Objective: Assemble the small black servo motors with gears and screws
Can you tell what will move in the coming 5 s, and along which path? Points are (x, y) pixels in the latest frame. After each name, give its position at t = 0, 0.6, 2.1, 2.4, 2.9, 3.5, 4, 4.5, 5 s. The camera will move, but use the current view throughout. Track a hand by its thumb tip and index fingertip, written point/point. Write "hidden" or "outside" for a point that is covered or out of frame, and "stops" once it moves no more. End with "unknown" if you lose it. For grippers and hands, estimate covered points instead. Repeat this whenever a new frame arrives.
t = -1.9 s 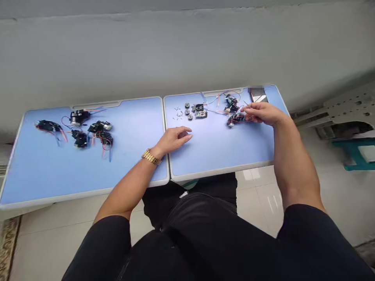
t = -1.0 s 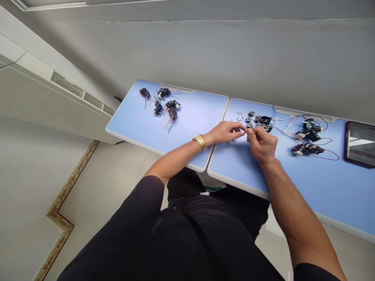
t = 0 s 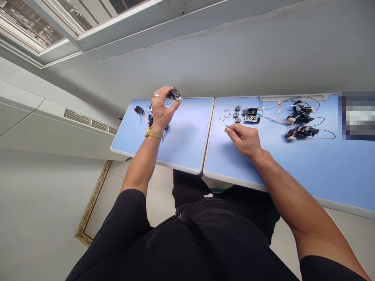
black servo motor assembly with wires: (174, 95) (221, 117) (221, 128) stops
thin metal precision screwdriver: (231, 129) (240, 119) (243, 118) (248, 121) (251, 120) (248, 122) (246, 123) (244, 121) (233, 118)
left hand: (181, 101)/(174, 89) (216, 118)/(224, 113) (220, 135)/(228, 125) (225, 133)/(226, 126) stops
right hand: (227, 130)/(229, 137) (230, 122)/(227, 131) (245, 121)/(239, 116) (244, 122)/(244, 121) (253, 117)/(252, 121) (249, 120)/(249, 124) (246, 121)/(248, 125) (246, 117)/(249, 125) (230, 118)/(242, 119)

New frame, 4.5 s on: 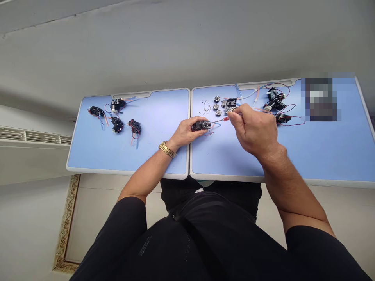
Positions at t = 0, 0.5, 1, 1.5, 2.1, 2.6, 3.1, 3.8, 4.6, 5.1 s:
thin metal precision screwdriver: (228, 119) (216, 116) stops
right hand: (230, 115)/(233, 121) (213, 117)/(226, 117) (210, 117)/(215, 116) (210, 113)/(213, 111) (215, 111)/(210, 112) (213, 112)/(210, 107) (213, 109)/(213, 109) (212, 111)/(212, 109) (216, 111)/(211, 113) (218, 114)/(207, 114)

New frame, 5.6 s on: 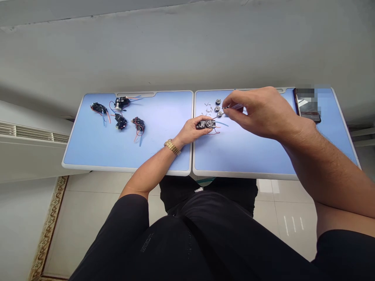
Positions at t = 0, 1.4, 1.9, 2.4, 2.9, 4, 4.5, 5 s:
thin metal precision screwdriver: (223, 112) (210, 115) (210, 114) (210, 115) (210, 116) (218, 108) (220, 108) (224, 110)
left hand: (212, 131)/(213, 122) (210, 130)/(211, 122) (210, 129)/(211, 121) (210, 130)/(211, 122) (210, 129)/(211, 122) (209, 126)/(208, 119) (210, 122)/(207, 122) (213, 121)/(203, 123)
right hand: (225, 110)/(223, 112) (211, 121)/(215, 127) (213, 121)/(213, 126) (213, 122)/(213, 127) (213, 122)/(215, 127) (218, 115)/(224, 121) (219, 114)/(223, 119) (220, 112)/(226, 118)

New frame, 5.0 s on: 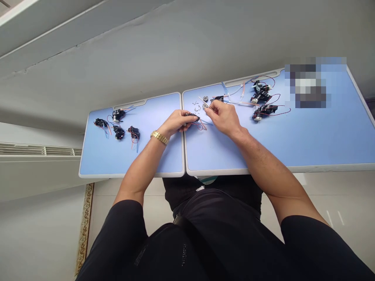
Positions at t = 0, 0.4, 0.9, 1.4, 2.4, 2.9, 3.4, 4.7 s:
black servo motor assembly with wires: (192, 117) (192, 126) (194, 130) (194, 130) (190, 124) (189, 124) (189, 123) (187, 122)
thin metal precision screwdriver: (209, 107) (213, 95) (208, 102) (216, 102) (209, 100) (210, 110) (210, 114) (201, 119)
left hand: (200, 120)/(192, 123) (199, 134)/(199, 125) (198, 136)/(201, 129) (198, 136)/(201, 129) (194, 129)/(196, 120) (195, 129)/(196, 120) (195, 130)/(195, 120) (194, 127)/(193, 118)
right hand: (206, 110)/(212, 115) (212, 100)/(213, 107) (208, 112)/(207, 102) (214, 108)/(214, 100) (212, 102)/(212, 103) (208, 109)/(213, 109) (209, 110)/(212, 117) (205, 123)/(197, 122)

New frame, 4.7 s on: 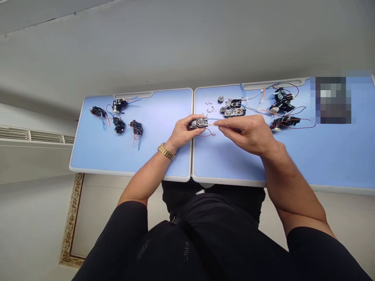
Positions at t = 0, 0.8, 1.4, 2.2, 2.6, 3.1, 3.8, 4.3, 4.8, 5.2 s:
black servo motor assembly with wires: (199, 123) (200, 125) (200, 126) (201, 127) (203, 130) (204, 130) (203, 132) stops
thin metal precision screwdriver: (218, 123) (218, 124) (219, 124) (219, 113) (212, 129) (211, 134) (209, 142) stops
left hand: (207, 131)/(205, 120) (205, 132)/(208, 122) (207, 135)/(208, 124) (205, 131)/(208, 123) (208, 133)/(210, 125) (209, 134)/(211, 126) (209, 135)/(214, 129) (207, 137)/(217, 129) (207, 137)/(215, 128) (206, 136)/(214, 132)
right hand: (222, 128)/(212, 126) (222, 127)/(214, 128) (221, 127)/(215, 124) (222, 125)/(221, 122) (210, 130)/(208, 128) (214, 134)/(211, 130) (212, 136)/(212, 134) stops

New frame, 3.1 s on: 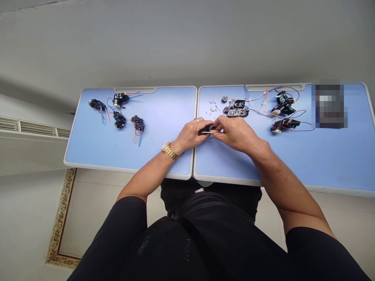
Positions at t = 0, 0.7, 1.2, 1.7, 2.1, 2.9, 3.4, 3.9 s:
thin metal precision screwdriver: (213, 133) (212, 141) (210, 143) stops

